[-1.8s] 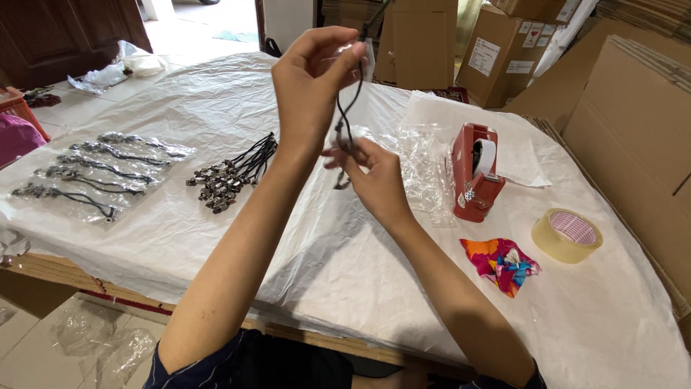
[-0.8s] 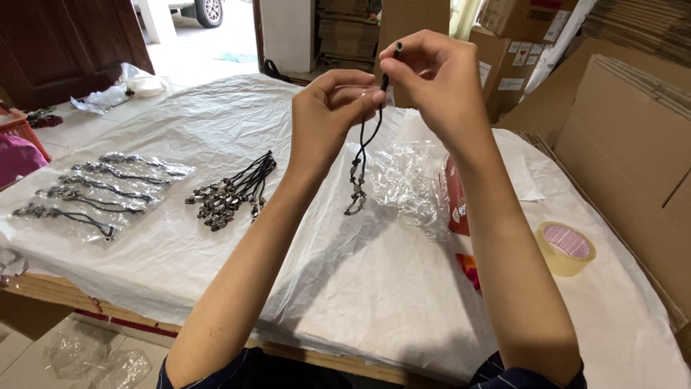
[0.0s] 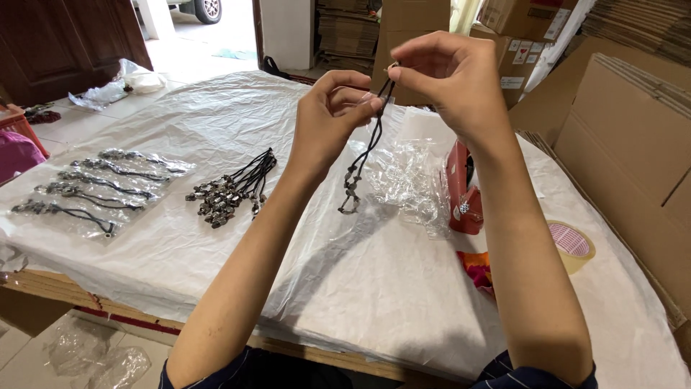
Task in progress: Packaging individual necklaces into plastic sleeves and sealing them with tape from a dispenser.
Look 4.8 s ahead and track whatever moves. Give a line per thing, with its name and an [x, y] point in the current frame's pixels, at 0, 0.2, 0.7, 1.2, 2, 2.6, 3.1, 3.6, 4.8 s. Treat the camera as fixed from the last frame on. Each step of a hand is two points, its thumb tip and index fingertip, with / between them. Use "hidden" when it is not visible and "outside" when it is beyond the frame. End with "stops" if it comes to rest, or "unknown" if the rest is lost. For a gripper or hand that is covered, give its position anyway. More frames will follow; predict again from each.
black cord necklace with metal beads: [369, 146] [368, 141] [375, 142] [369, 156] [369, 159] [363, 176] [369, 177] [397, 128] hidden
clear plastic sleeve: [364, 156] [365, 152] [371, 160] [368, 164] [367, 166] [361, 180] [365, 182] [401, 119] hidden
left hand: [381, 100]/[369, 85] [382, 106]/[373, 81] [390, 124]/[385, 102] [387, 110]/[382, 90] [396, 113]/[393, 95] [384, 99]/[399, 108] [383, 94]/[399, 108] [377, 184]/[378, 174] [354, 213]/[351, 194]
right hand: [386, 71]/[394, 54] [386, 65]/[385, 50] [390, 54]/[387, 47] [372, 77]/[370, 68] [386, 93]/[387, 83] [393, 104]/[395, 101] [380, 110]/[385, 97] [425, 44]/[446, 21] unknown

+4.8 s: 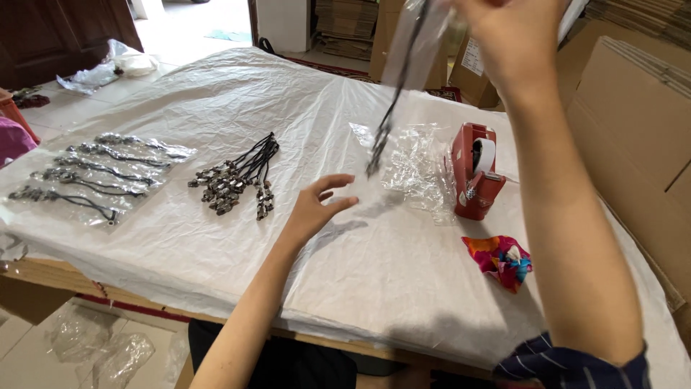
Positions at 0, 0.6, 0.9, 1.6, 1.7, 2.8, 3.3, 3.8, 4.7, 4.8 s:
black cord necklace with metal beads: hidden [376, 150] [371, 146] [380, 151] [376, 149] [396, 118] [390, 160] [374, 173] [350, 196] [355, 202]
clear plastic sleeve: hidden [375, 153] [370, 152] [380, 154] [375, 153] [396, 110] [392, 128] [379, 137] [358, 229] [361, 225]
left hand: [356, 200]/[353, 181] [365, 126]/[360, 98] [386, 79]/[383, 61] [374, 66]/[367, 72] [373, 65]/[368, 70] [381, 101]/[371, 83] [337, 120]/[346, 126] [345, 145]/[357, 147] [328, 169]/[339, 151] [335, 165]/[340, 151]

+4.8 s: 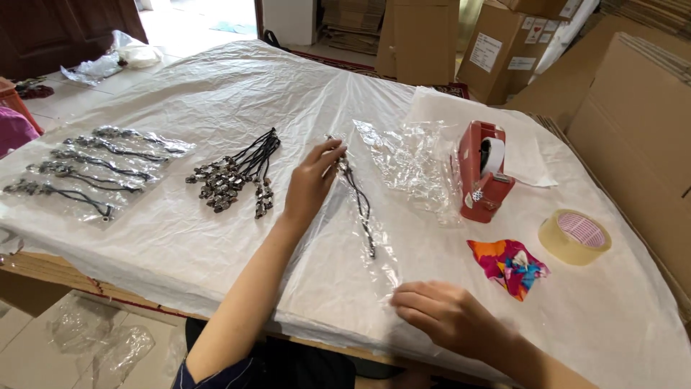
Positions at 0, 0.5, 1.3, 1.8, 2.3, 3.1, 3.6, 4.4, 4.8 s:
black cord necklace with metal beads: [360, 202] [378, 187] [330, 129] [366, 174] [371, 216] [375, 229] [371, 221] [376, 218] [376, 225]
clear plastic sleeve: [365, 227] [384, 211] [327, 143] [375, 205] [370, 240] [377, 252] [373, 243] [375, 227] [374, 233]
left hand: [339, 163]/[345, 148] [365, 143]/[362, 121] [337, 91]/[334, 80] [363, 145]/[351, 142] [373, 184]/[361, 174] [379, 206]/[373, 187] [378, 195]/[371, 169] [376, 281]/[374, 274] [374, 277]/[371, 267]
right hand: [407, 312]/[399, 312] [404, 269]/[407, 243] [378, 193]/[377, 167] [365, 192]/[358, 201] [404, 314]/[421, 330] [391, 263]/[374, 245] [395, 324]/[384, 272] [387, 287]/[385, 275] [389, 279]/[385, 269]

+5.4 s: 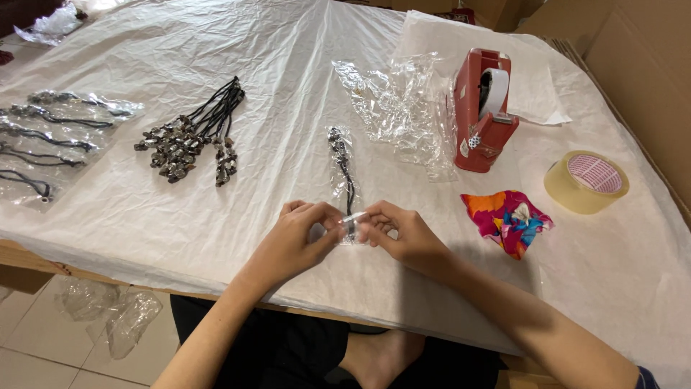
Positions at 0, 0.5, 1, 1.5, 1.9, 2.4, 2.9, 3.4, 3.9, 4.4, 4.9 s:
left hand: [344, 236]/[343, 225] [344, 234]/[342, 228] [345, 234]/[345, 225] [342, 240]/[346, 214] [341, 241]/[345, 214] [346, 238]/[348, 199] [341, 223]/[345, 212] [334, 221]/[340, 217] [334, 224]/[335, 221] [345, 259]/[349, 245] [347, 292]/[344, 251]
right hand: [361, 231]/[358, 223] [366, 233]/[364, 228] [361, 227]/[360, 225] [365, 219]/[361, 224] [370, 216]/[374, 207] [364, 223]/[364, 218] [360, 228]/[359, 223] [357, 226]/[345, 228] [356, 235]/[347, 232] [350, 237]/[345, 233] [356, 233]/[346, 232]

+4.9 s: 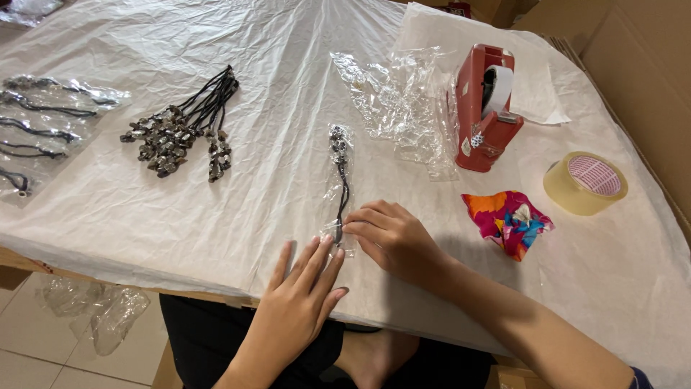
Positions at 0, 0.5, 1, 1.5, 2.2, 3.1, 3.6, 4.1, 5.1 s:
left hand: [347, 294]/[344, 252] [351, 278]/[343, 240] [348, 276]/[349, 234] [348, 274]/[351, 232] [359, 288]/[356, 244] [371, 279]/[346, 238] [372, 275]/[347, 230] [370, 276]/[350, 232] [359, 275]/[344, 238]
right hand: [356, 232]/[346, 231] [360, 226]/[349, 212] [359, 228]/[348, 206] [362, 228]/[350, 224] [364, 228]/[343, 224] [365, 230]/[346, 227] [368, 232]/[346, 223] [367, 235]/[349, 222] [504, 106]/[511, 111]

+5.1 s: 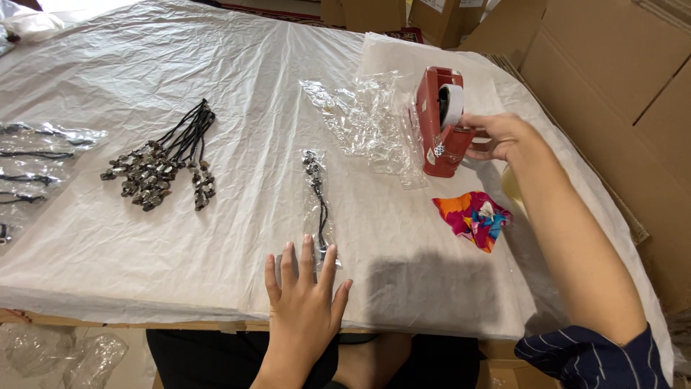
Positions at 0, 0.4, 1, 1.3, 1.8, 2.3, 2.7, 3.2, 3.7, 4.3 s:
right hand: [459, 118]/[466, 123] [468, 118]/[466, 124] [464, 128]/[466, 128] [464, 126]/[463, 132] [470, 124]/[460, 133] [460, 123]/[457, 130] [460, 129]/[453, 136] [460, 135]/[449, 147] stops

